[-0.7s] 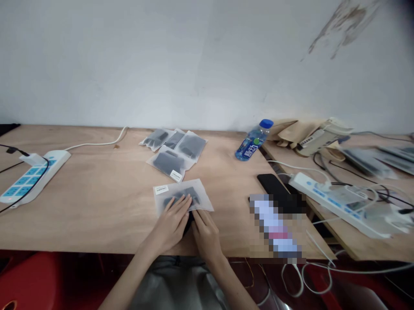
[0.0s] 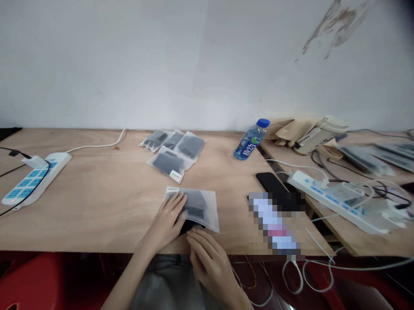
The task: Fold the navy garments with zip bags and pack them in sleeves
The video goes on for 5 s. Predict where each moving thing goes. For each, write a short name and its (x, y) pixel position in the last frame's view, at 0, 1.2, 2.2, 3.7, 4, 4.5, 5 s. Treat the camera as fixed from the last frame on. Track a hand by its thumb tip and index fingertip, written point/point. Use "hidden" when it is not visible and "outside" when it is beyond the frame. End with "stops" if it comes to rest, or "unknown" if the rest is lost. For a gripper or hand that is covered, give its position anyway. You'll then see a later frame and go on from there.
frosted zip bag with white label: (193, 208) (190, 201) (185, 204) (182, 203) (182, 207) (176, 209) (168, 178)
dark folded garment: (190, 211) (187, 201) (183, 203) (181, 203) (178, 206) (172, 208) (167, 180)
left hand: (184, 214)/(188, 196) (168, 214)/(164, 227) (166, 222)/(162, 231) (177, 206)/(179, 189) (159, 209)/(158, 192) (142, 213)/(146, 198) (141, 213)/(146, 198)
right hand: (195, 246)/(182, 234) (169, 232)/(167, 239) unknown

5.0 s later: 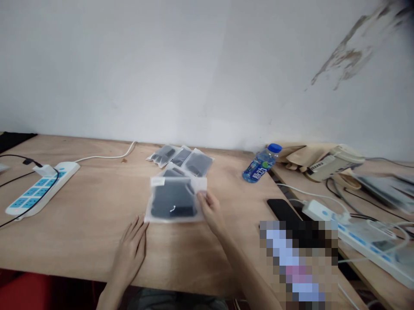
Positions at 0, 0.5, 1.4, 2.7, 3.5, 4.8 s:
frosted zip bag with white label: (175, 199) (181, 161) stops
dark folded garment: (173, 200) (181, 160) stops
plain frosted zip bag: (198, 163) (198, 163) (198, 163) (203, 162) (195, 242) (192, 228)
navy garment: (198, 163) (198, 163) (198, 163) (203, 162) (195, 237) (191, 227)
left hand: (144, 235)/(150, 218) (144, 235)/(150, 219) (186, 233)/(190, 222) (186, 233)/(194, 224) unknown
right hand: (200, 191)/(195, 190) (195, 205)/(193, 205) (190, 233)/(182, 234) (201, 167)/(203, 166) (218, 217)/(213, 221) (172, 255)/(170, 261)

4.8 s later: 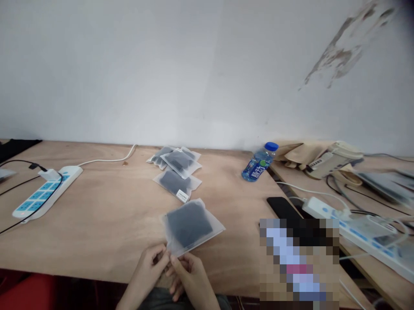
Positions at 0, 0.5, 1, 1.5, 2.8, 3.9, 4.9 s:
plain frosted zip bag: (191, 226) (186, 225) (181, 232) (185, 242) (150, 226) (122, 225) (122, 225)
navy garment: (189, 225) (184, 222) (180, 229) (184, 237) (191, 234) (188, 229) (180, 227)
left hand: (171, 249)/(165, 266) (166, 246)/(160, 263) (162, 234)/(154, 255) (165, 222)/(168, 224) (129, 219)/(129, 220) (177, 239)/(177, 225) (160, 233)/(163, 219)
right hand: (172, 253)/(170, 260) (179, 243)/(179, 255) (211, 228)/(218, 222) (205, 244)/(203, 249) (204, 223)/(204, 227) (193, 235)/(189, 223) (217, 229)/(216, 231)

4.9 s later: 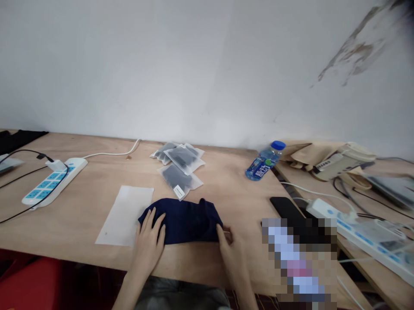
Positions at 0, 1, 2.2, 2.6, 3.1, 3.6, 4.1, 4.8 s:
navy garment: (182, 220) (192, 223) (195, 210) (193, 235) (195, 245) (193, 245) (192, 244) (195, 235)
left hand: (162, 226)/(165, 213) (162, 225)/(164, 213) (162, 187)/(162, 189) (148, 233)/(147, 238) (172, 222)/(174, 211) (170, 220)/(170, 206) (182, 272)/(189, 247) (181, 253)/(185, 228)
right hand: (219, 225)/(218, 227) (242, 224)/(243, 221) (222, 189)/(220, 190) (242, 244)/(241, 248) (224, 227)/(220, 225) (233, 260)/(236, 268) (211, 224)/(210, 210) (211, 222)/(213, 206)

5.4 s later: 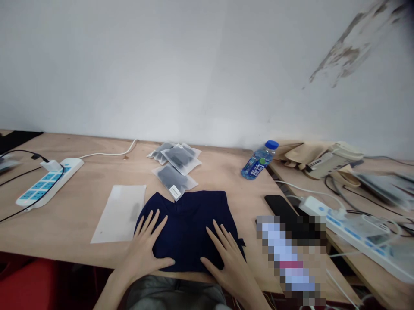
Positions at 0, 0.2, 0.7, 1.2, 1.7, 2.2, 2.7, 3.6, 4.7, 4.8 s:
navy garment: (190, 232) (188, 233) (200, 218) stops
frosted zip bag with white label: (174, 180) (174, 180) (174, 180) (175, 179) (183, 207) (184, 225) (192, 236) (197, 233) (172, 236) (173, 234)
navy garment: (173, 179) (173, 179) (173, 179) (173, 178) (184, 207) (184, 223) (191, 235) (197, 233) (172, 232) (173, 231)
left hand: (169, 253)/(168, 216) (176, 234)/(176, 212) (182, 232)/(175, 209) (176, 189)/(175, 196) (179, 221)/(183, 215) (177, 250)/(183, 236) (164, 206)/(168, 201) (166, 214)/(169, 216) (161, 197)/(162, 199) (164, 197)/(164, 198)
right hand: (206, 253)/(207, 226) (199, 240)/(201, 218) (196, 228)/(194, 212) (199, 224)/(198, 209) (209, 222)/(203, 212) (209, 226)/(203, 220) (210, 224)/(202, 226) (169, 207)/(169, 213) (196, 223)/(187, 224) (196, 223)/(188, 223)

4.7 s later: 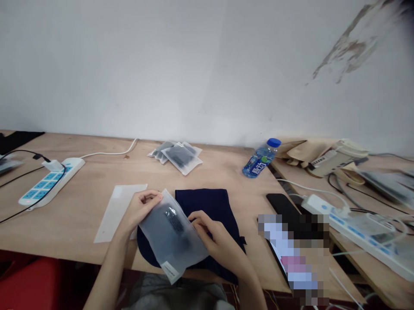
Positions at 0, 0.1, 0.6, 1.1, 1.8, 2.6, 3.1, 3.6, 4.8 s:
frosted zip bag with white label: (173, 235) (174, 233) (178, 238) (178, 227) (167, 219) (115, 211) (111, 212) stops
navy garment: (173, 232) (174, 230) (178, 234) (178, 225) (173, 218) (196, 210) (196, 217) (182, 213) (176, 218)
left hand: (162, 196)/(163, 198) (165, 196)/(165, 198) (176, 197)/(178, 199) (157, 197)/(158, 191) (153, 213)/(152, 214) (116, 204)/(116, 197) (195, 231)/(198, 209) (164, 208)/(156, 196) (136, 191)/(131, 184)
right hand: (197, 222)/(188, 223) (197, 222)/(189, 222) (183, 230)/(183, 225) (185, 222)/(185, 225) (192, 213)/(192, 218) (208, 215)/(209, 215) (207, 215)/(206, 210) (205, 221)/(206, 213) (220, 215)/(220, 207)

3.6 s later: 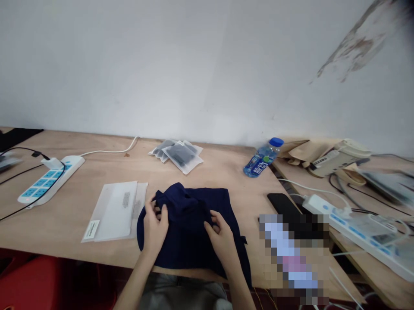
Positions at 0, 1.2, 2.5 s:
navy garment: (183, 212) (176, 217) (193, 225)
left hand: (164, 207)/(156, 195) (137, 190)/(131, 183) (136, 179)/(139, 178)
right hand: (206, 221)/(207, 212) (221, 214)/(221, 206) (257, 200)/(258, 199)

